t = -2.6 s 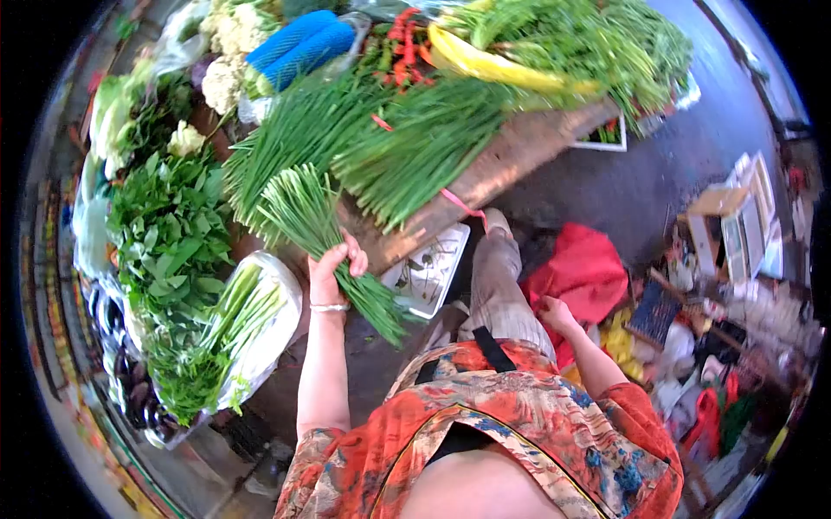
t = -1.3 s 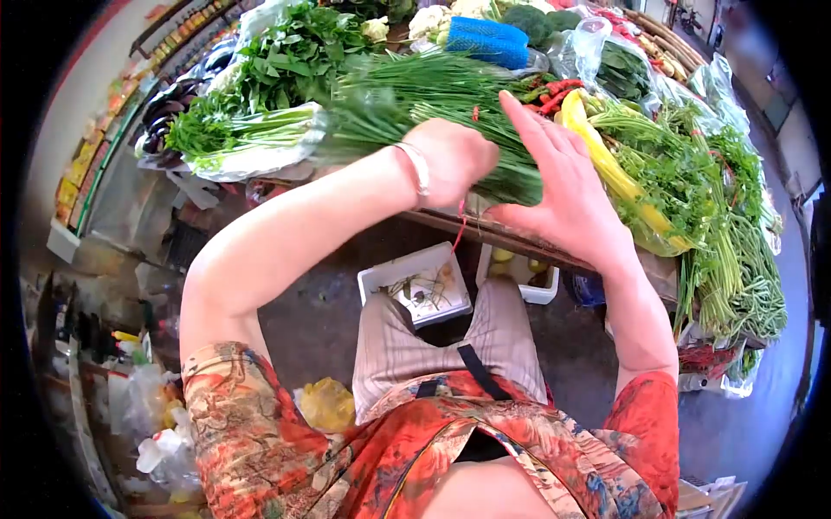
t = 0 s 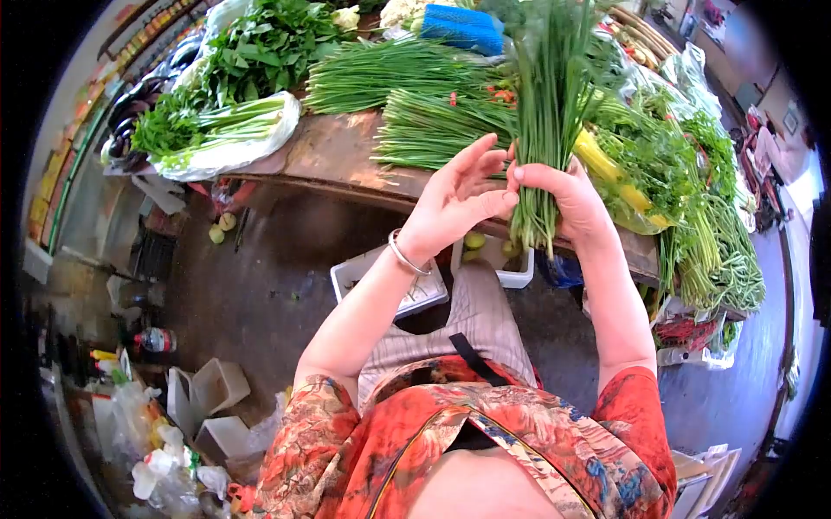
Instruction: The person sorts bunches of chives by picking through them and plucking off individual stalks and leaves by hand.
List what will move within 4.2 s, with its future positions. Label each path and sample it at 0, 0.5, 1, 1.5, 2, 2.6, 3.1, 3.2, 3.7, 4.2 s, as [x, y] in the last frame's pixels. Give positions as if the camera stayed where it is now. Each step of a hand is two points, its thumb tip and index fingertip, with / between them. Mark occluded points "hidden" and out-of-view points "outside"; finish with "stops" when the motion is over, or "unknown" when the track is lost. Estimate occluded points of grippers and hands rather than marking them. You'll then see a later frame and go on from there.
large bunch of green chives: [548, 123] [303, 254] [284, 278] [261, 284] [280, 283] [331, 268] [331, 311] [321, 312] stops
left hand: [507, 193]/[496, 142] [338, 251]/[341, 239] [276, 254]/[278, 263] [248, 264]/[253, 273] [306, 263]/[305, 264] [351, 337]/[343, 316] [349, 316]/[348, 295] [340, 308]/[339, 291] [328, 301]/[336, 285] [323, 295]/[332, 287]
right hand: [521, 173]/[512, 156] [393, 276]/[376, 260] [374, 275]/[372, 279] [391, 277]/[391, 283] [344, 320]/[329, 256] [372, 306]/[377, 302] [347, 287]/[342, 276] [358, 263]/[353, 245] [348, 261]/[351, 263] [366, 220]/[354, 228]

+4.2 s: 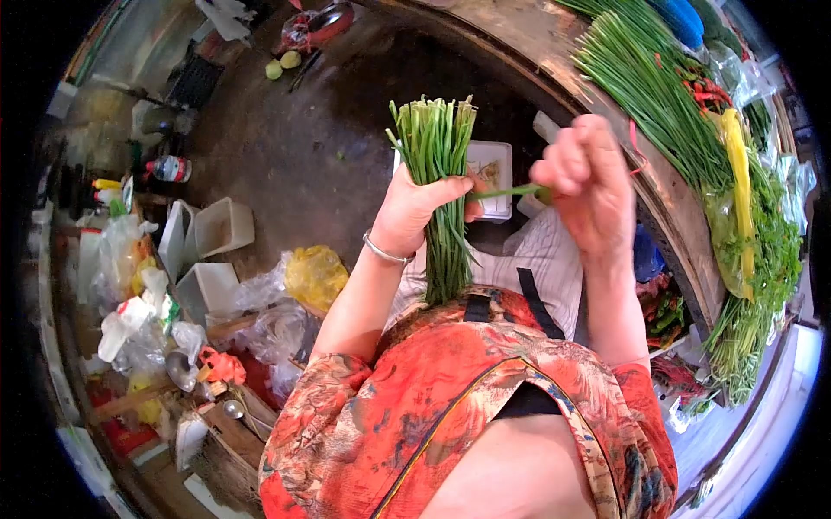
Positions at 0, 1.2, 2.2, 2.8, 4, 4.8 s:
large bunch of green chives: [440, 192] [400, 195] [448, 198] [432, 198] [489, 163] [456, 148]
small bunch of sorted chives: [519, 192] [546, 125] [525, 183] [535, 185] [561, 188] [578, 184]
left hand: [464, 181]/[473, 174] [415, 173]/[416, 161] [476, 191]/[482, 173] [458, 182]/[459, 172] [523, 185]/[515, 144] [486, 141]/[485, 125]
right hand: [604, 132]/[582, 130] [544, 134]/[550, 126] [498, 148]/[499, 149] [505, 146]/[505, 131] [555, 141]/[549, 140] [604, 156]/[594, 160]

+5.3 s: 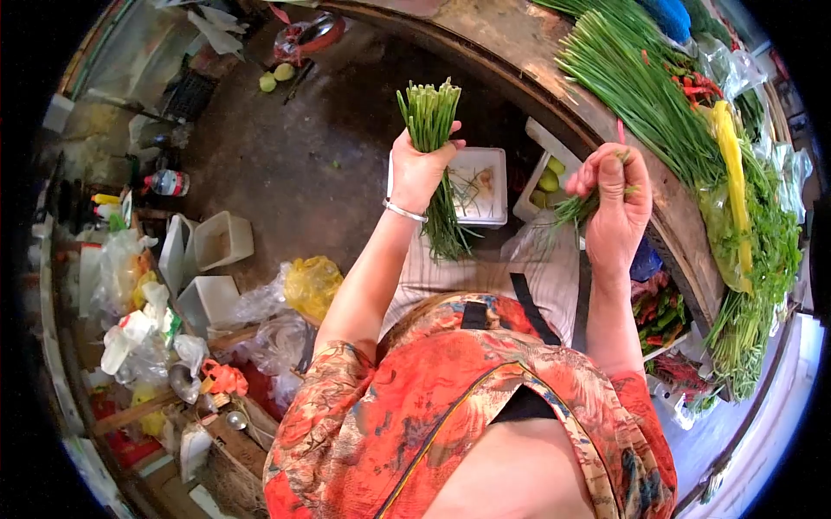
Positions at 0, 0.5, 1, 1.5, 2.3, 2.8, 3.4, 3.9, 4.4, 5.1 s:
large bunch of green chives: [434, 158] [476, 199] [439, 195] [439, 193] [429, 186] [381, 180] [449, 202] [445, 201] [431, 196] [447, 203]
small bunch of sorted chives: [591, 199] [546, 191] [581, 193] [541, 208] [568, 182] [588, 187] [544, 198] [568, 196] [574, 193] [554, 200]
left hand: [453, 143]/[452, 121] [505, 202]/[509, 184] [469, 189]/[471, 176] [469, 189]/[468, 174] [457, 187]/[458, 174] [409, 176]/[418, 161] [471, 198]/[484, 180] [472, 196]/[480, 181] [453, 184]/[459, 175] [470, 202]/[480, 183]
right hand: [607, 158]/[595, 160] [516, 154]/[515, 147] [574, 142]/[567, 144] [536, 149]/[527, 151] [611, 132]/[590, 131] [665, 142]/[638, 147] [523, 154]/[521, 150] [562, 138]/[560, 144] [552, 150]/[558, 160] [550, 142]/[544, 142]

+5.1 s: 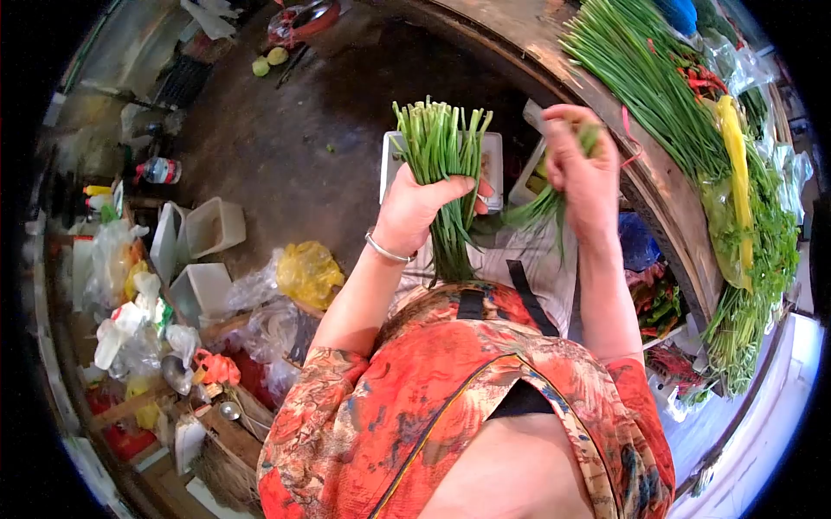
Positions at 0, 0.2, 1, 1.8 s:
large bunch of green chives: [444, 186] [454, 189] [452, 182] [394, 188]
small bunch of sorted chives: [558, 186] [530, 189] [571, 197] [656, 186]
left hand: [469, 185]/[479, 165] [483, 191]/[492, 165] [483, 184]/[490, 168] [419, 173]/[419, 167]
right hand: [555, 124]/[548, 124] [511, 140]/[505, 140] [572, 138]/[565, 136] [740, 178]/[717, 174]

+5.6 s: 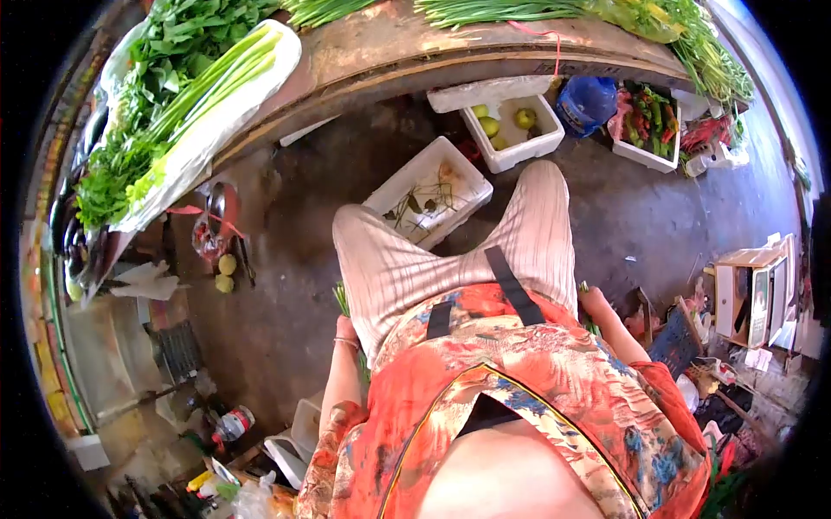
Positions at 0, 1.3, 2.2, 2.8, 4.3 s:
large bunch of green chives: [351, 324] [348, 333] [341, 344] [348, 334] [347, 330]
small bunch of sorted chives: [588, 309] [586, 288] [582, 289] [585, 289] [584, 280]
left hand: [361, 309]/[364, 308] [354, 319]/[354, 316] [346, 323]/[346, 320] [354, 322]/[356, 322] [355, 324]/[358, 322]

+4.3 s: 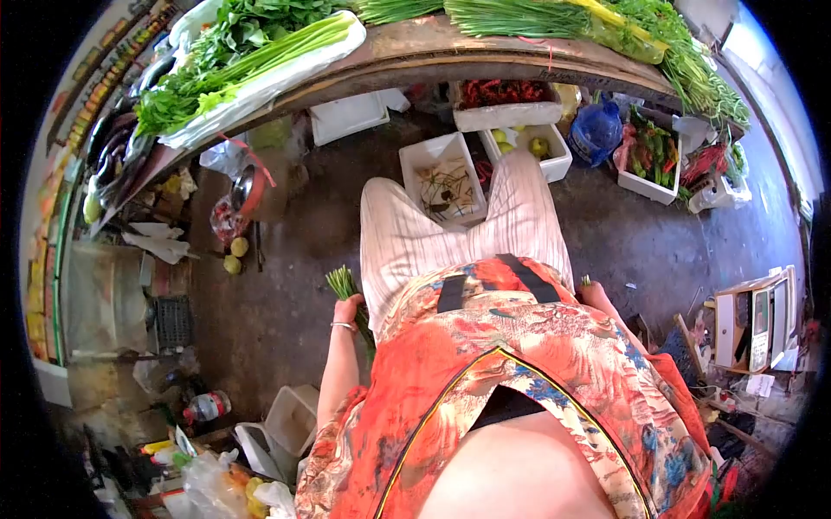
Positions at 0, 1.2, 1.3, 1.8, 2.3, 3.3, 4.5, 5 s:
large bunch of green chives: [351, 301] [350, 321] [360, 320] hidden hidden [415, 113] [443, 132] [427, 122]
small bunch of sorted chives: [586, 284] hidden hidden hidden hidden [558, 133] [510, 140] [496, 123]
left hand: [361, 295]/[363, 295] [361, 314]/[363, 314] [369, 320]/[369, 322] [375, 314]/[374, 318] [354, 292]/[353, 297] [436, 120]/[439, 110] [465, 135]/[470, 132] [446, 125]/[449, 122]
right hand: [574, 290]/[575, 295] [558, 295]/[563, 297] [560, 295]/[563, 302] [552, 290]/[552, 300] [551, 300]/[549, 311] [565, 97]/[557, 94] [507, 110]/[503, 109] [489, 99]/[490, 96]

